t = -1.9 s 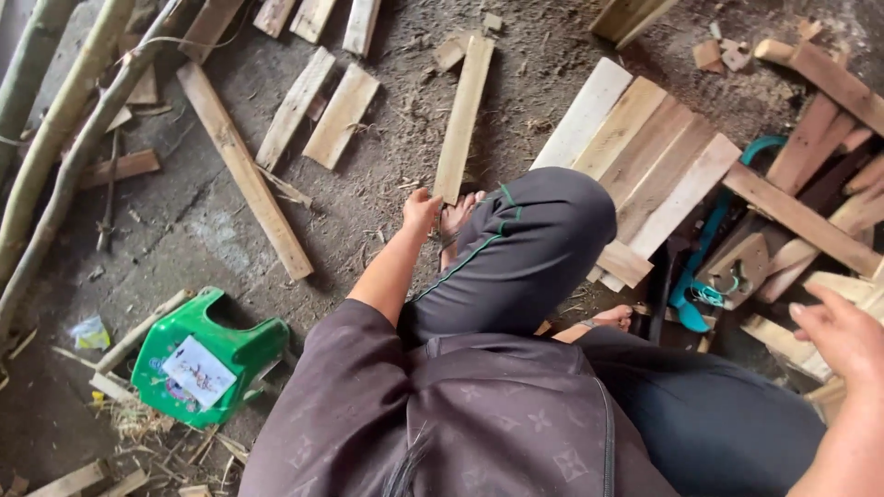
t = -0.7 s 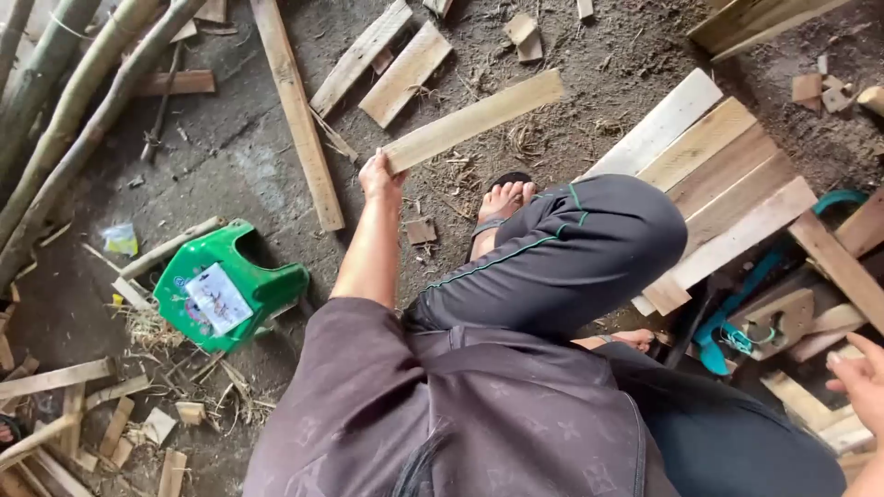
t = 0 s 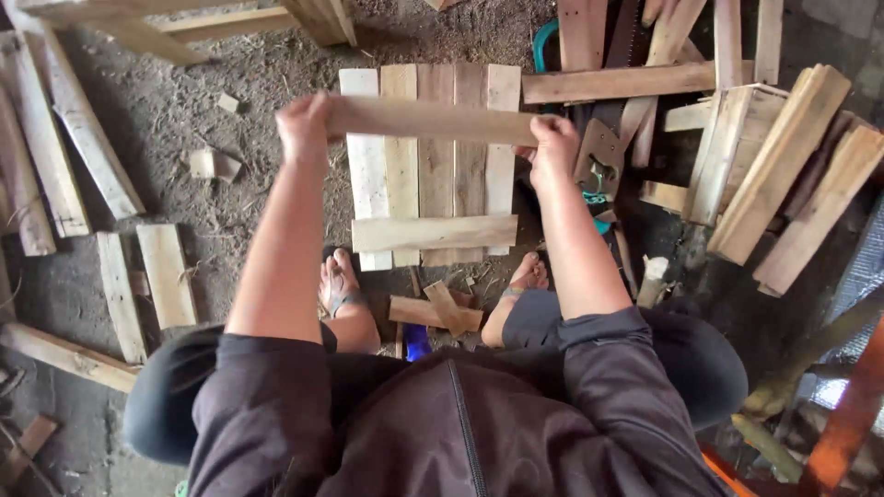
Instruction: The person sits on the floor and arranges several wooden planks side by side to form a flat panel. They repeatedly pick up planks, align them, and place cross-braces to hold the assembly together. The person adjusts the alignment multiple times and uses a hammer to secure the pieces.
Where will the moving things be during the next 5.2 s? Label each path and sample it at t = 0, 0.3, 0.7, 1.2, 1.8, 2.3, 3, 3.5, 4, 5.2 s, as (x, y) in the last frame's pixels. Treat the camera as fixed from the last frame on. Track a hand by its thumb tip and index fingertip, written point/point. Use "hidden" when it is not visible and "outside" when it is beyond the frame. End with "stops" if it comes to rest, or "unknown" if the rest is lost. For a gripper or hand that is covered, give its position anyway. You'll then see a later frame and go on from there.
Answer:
long narrow wooden plank: (434, 120) (420, 106) (428, 91) (420, 90) (423, 90) (422, 90) (421, 87) (430, 145) (307, 202) (329, 189)
left hand: (325, 99)/(327, 95) (327, 97)/(324, 93) (334, 86)/(335, 81) (327, 87)/(326, 81) (327, 82)/(327, 77) (323, 74)/(333, 87) (326, 82)/(330, 73) (290, 144)/(270, 78) (244, 202)/(263, 176) (382, 166)/(365, 138)
right hand: (539, 119)/(540, 118) (517, 108)/(522, 99) (520, 95)/(518, 87) (520, 94)/(514, 83) (518, 90)/(514, 79) (523, 96)/(517, 83) (528, 84)/(523, 79) (566, 152)/(578, 105) (444, 215)/(435, 194) (439, 137)/(443, 154)

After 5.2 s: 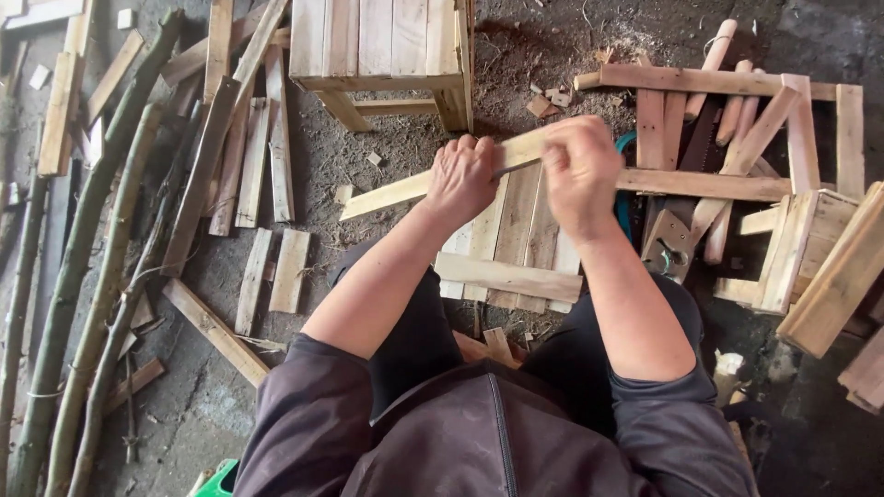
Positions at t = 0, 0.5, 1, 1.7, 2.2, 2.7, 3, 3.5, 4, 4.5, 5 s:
long narrow wooden plank: (453, 174) (464, 163) (565, 136) (542, 131) (522, 117) (520, 118) (520, 115) (554, 131) (560, 128) (554, 148) (569, 136)
left hand: (492, 173)/(485, 150) (501, 168)/(528, 109) (464, 133)/(457, 115) (403, 108)/(409, 107) (378, 91)/(391, 92) (380, 83)/(390, 89) (379, 81)/(385, 91) (424, 110)/(428, 108) (425, 114)/(423, 58) (460, 129)/(451, 122) (449, 99)/(449, 91)
right hand: (544, 134)/(545, 147) (558, 132)/(583, 116) (673, 110)/(670, 112) (691, 114)/(699, 101) (709, 99)/(660, 100) (668, 104)/(660, 113) (638, 111)/(647, 105) (678, 119)/(680, 104) (705, 148)/(725, 108) (651, 161)/(668, 150) (709, 148)/(720, 130)

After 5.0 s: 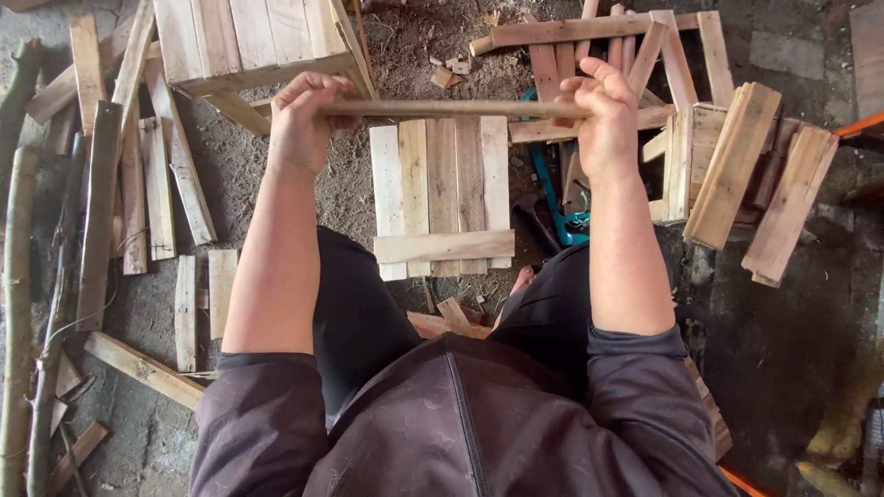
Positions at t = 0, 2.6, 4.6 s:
long narrow wooden plank: (456, 109) hidden (222, 181)
wooden leg frame: (608, 76) (651, 88) hidden
right hand: (583, 96)/(587, 78) (600, 93)/(612, 89) (566, 360)/(573, 345)

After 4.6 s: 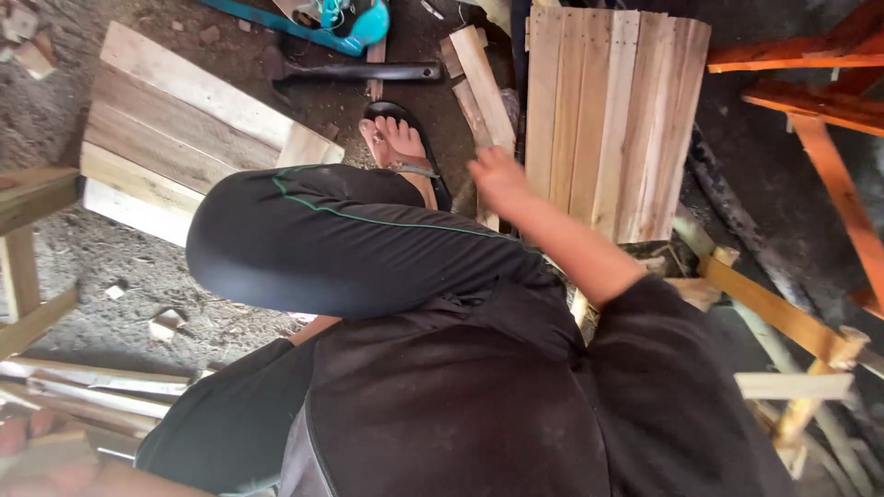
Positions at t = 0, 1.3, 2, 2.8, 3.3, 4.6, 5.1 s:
long narrow wooden plank: (48, 463) (87, 413) (105, 335) (262, 222) (286, 186) (284, 174) (282, 167)
short pinkish wooden slat: (482, 88) (488, 68) (441, 43) (397, 124) stops
left hand: outside (5, 414)/(52, 398) (119, 383)/(117, 376) (226, 309)/(235, 293) (210, 291)/(210, 281) (190, 310)/(163, 301) (170, 316)/(165, 313)
right hand: (483, 185)/(475, 166) (505, 94)/(498, 88) (551, 88)/(543, 87) (260, 38)/(220, 4) (288, 132)/(285, 128) (302, 91)/(308, 108) (338, 82)/(333, 96)

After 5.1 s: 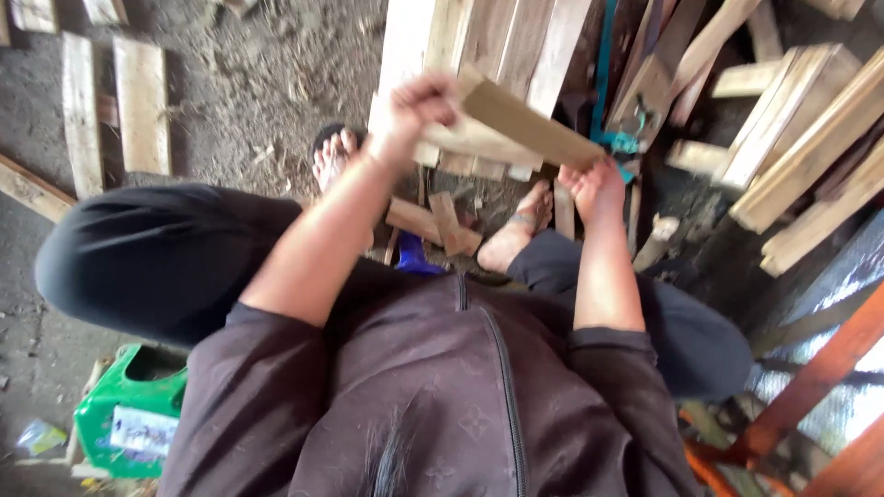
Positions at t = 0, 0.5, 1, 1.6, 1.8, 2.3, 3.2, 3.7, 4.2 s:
long narrow wooden plank: (530, 124) (466, 164) (466, 162) (463, 167) (453, 187) (312, 114) (268, 12) stops
wide pale wooden plank: (463, 138) (463, 138) (463, 138) (463, 138) (463, 138) (462, 153) (484, 3) outside outside
left hand: (451, 105)/(448, 96) (375, 142)/(374, 137) (378, 135)/(389, 135) (373, 142)/(385, 142) (372, 119)/(368, 133) (228, 134)/(208, 113) outside outside outside
right hand: (611, 157)/(593, 152) (554, 177)/(555, 175) (547, 179)/(553, 172) (544, 176)/(559, 165) (528, 202)/(528, 195) (557, 156)/(565, 157) outside outside outside

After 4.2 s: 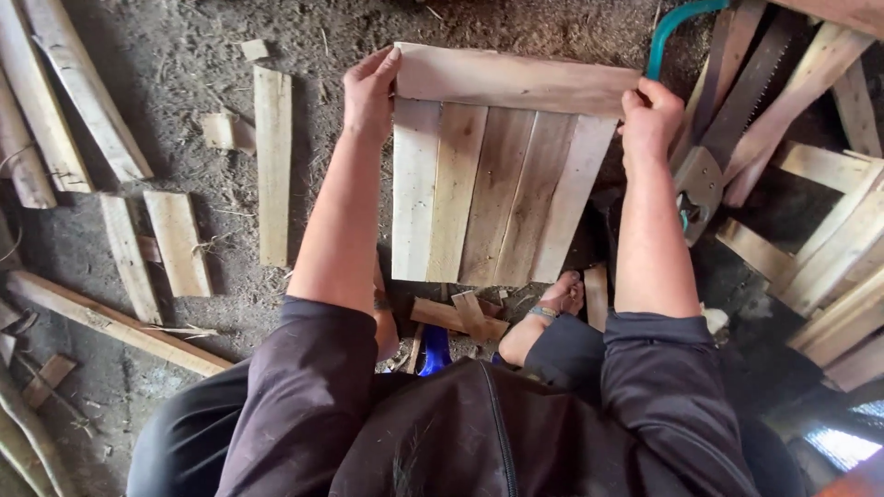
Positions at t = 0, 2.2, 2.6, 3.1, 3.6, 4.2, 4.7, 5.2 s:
wide pale wooden plank: (517, 80) (513, 86) (497, 76) (508, 75) (523, 51) stops
left hand: (395, 56)/(397, 48) (404, 55)/(405, 45) (402, 53)/(406, 43) (394, 57)/(397, 42) (404, 91)/(415, 93) (414, 127)/(408, 119) (403, 124)/(397, 115) (426, 134)/(418, 123)
right hand: (628, 96)/(640, 79) (630, 87)/(635, 73) (559, 98)/(575, 33) (591, 74)/(616, 33) (599, 144)/(595, 142) (575, 152)/(573, 150) (558, 151)/(560, 155) (561, 157)/(573, 156)

